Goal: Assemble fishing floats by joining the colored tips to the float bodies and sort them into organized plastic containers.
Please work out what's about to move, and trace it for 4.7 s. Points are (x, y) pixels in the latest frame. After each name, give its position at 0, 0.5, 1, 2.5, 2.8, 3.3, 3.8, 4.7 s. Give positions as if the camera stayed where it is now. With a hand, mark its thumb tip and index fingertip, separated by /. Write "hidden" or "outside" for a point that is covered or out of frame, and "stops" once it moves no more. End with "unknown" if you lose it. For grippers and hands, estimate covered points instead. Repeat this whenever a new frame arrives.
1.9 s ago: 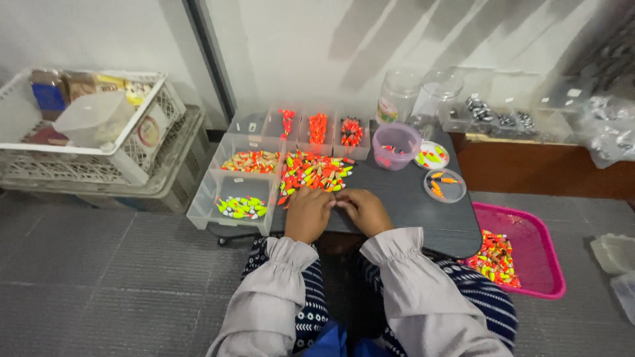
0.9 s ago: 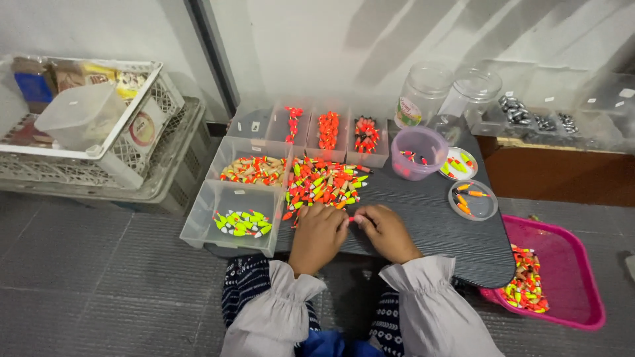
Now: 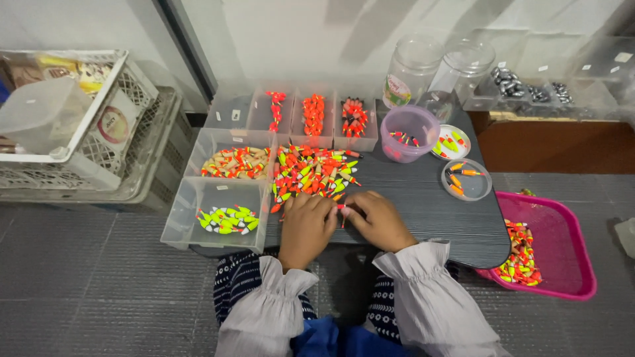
pink and black fishing float: (340, 206) (343, 207) (415, 128) hidden hidden hidden hidden hidden
pink and black fishing float: (343, 222) (343, 222) (343, 222) (347, 213) (347, 210) (346, 213) (348, 212) (407, 140)
right hand: (344, 210)/(342, 203) (345, 206)/(343, 206) (415, 135)/(418, 131) (350, 211)/(349, 214) (351, 210)/(349, 215) (350, 213)/(347, 215) (350, 212)/(348, 212) (404, 146)/(408, 134)

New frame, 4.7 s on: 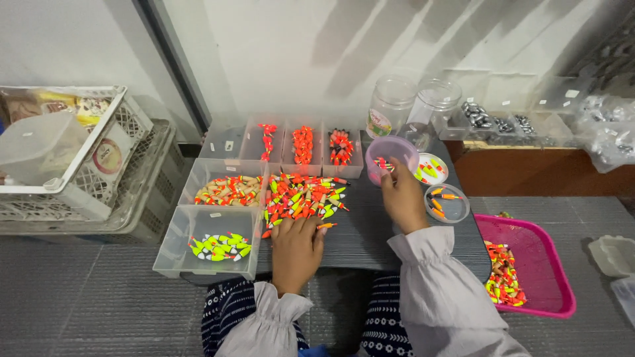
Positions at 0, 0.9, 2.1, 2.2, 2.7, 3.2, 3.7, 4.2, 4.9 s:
left hand: (325, 228)/(321, 224) (321, 229)/(316, 233) (327, 231)/(324, 228) (329, 233)/(325, 227) (330, 234)/(326, 226) (326, 232)/(325, 227) (328, 234)/(321, 228) (323, 230)/(317, 210) (329, 237)/(325, 230)
right hand: (386, 172)/(389, 161) (331, 236)/(328, 230) (336, 228)/(333, 229) (337, 227)/(333, 229) (338, 226)/(336, 228) (337, 226)/(335, 230) (338, 223)/(336, 228) (329, 231)/(327, 224) (334, 228)/(331, 235)

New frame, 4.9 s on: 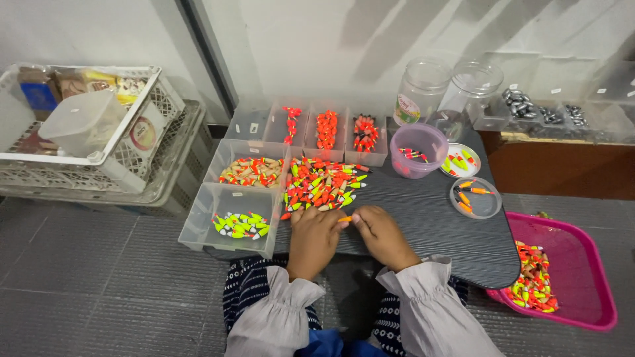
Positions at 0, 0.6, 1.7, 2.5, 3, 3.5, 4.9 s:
left hand: (347, 224)/(344, 217) (344, 220)/(344, 216) (342, 222)/(343, 217) (336, 219)/(331, 221) (339, 219)/(335, 215) (339, 221)/(337, 219) (339, 221)/(338, 220)
right hand: (353, 216)/(350, 223) (356, 212)/(355, 222) (360, 213)/(362, 222) (387, 194)/(386, 184) (351, 216)/(347, 207) stops

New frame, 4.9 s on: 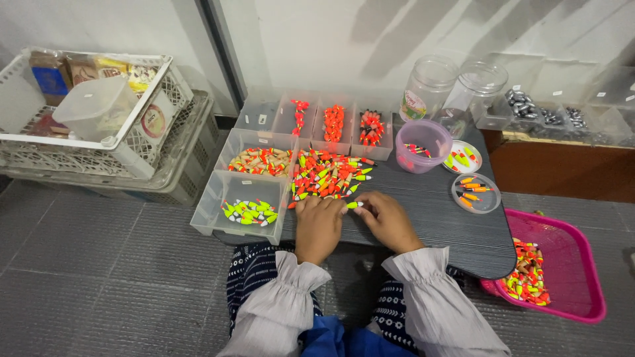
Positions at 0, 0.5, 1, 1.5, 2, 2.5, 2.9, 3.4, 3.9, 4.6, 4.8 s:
neon yellow and white float: (353, 205) (352, 206) (270, 187) hidden hidden hidden hidden hidden hidden hidden hidden
neon yellow and white float: (352, 189) (352, 189) (355, 194) (358, 199) (361, 205) stops
left hand: (345, 210)/(344, 209) (347, 211)/(345, 210) (269, 194)/(264, 197) (349, 200)/(341, 191) (357, 208)/(357, 201) (354, 204)/(355, 199) (356, 206)/(356, 204) stops
right hand: (357, 208)/(356, 199) (356, 206)/(357, 207) (357, 204)/(351, 182) (360, 203)/(355, 195) (370, 198)/(365, 194) (369, 201)/(358, 188) (371, 200)/(358, 190) (369, 200)/(358, 193) stops

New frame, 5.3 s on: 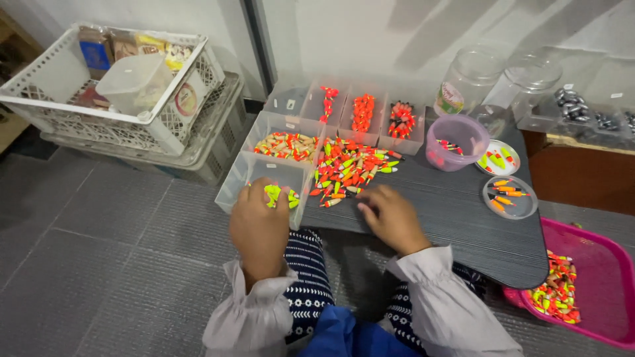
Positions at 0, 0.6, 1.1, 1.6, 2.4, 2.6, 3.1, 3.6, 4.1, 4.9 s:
tan float with orange band: hidden (366, 203) (376, 203) (375, 202) (371, 202) (372, 197) (371, 197) (370, 199) (355, 165) hidden
left hand: (286, 193)/(271, 187) (367, 205)/(366, 198) (366, 203)/(368, 203) (364, 202)/(365, 203) (362, 203)/(365, 208) (359, 200)/(364, 204) (359, 201)/(364, 204) (359, 200)/(363, 206) (355, 195)/(357, 200) (359, 202)/(360, 202)
right hand: (360, 207)/(358, 196) (371, 209)/(369, 200) (375, 206)/(374, 196) (375, 201)/(374, 194) (376, 199)/(375, 202) (375, 200)/(375, 190) (377, 200)/(377, 191) (374, 202)/(373, 193) (352, 167)/(355, 176) (378, 179)/(377, 173)

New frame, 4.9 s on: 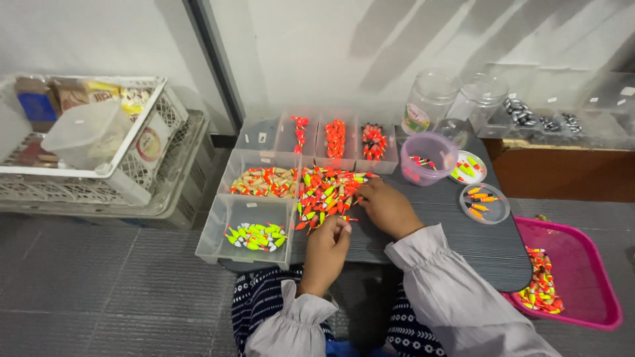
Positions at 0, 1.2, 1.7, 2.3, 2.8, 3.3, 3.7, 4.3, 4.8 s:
tan float with orange band: (347, 219) (360, 228) (362, 227) (359, 230) (360, 228) (357, 218) hidden hidden hidden
left hand: (347, 230)/(348, 229) (352, 232)/(353, 236) (353, 232)/(352, 237) (352, 231)/(352, 240) (350, 229)/(348, 240) (343, 220)/(349, 228) (272, 206)/(264, 203) (338, 248)/(335, 251) (343, 234)/(336, 226)
right hand: (361, 203)/(359, 196) (365, 228)/(363, 229) (363, 232)/(362, 226) (363, 231)/(363, 235) (363, 231)/(361, 232) (379, 219)/(367, 214) (364, 226)/(362, 217) (350, 225)/(354, 224) (349, 228)/(351, 229)

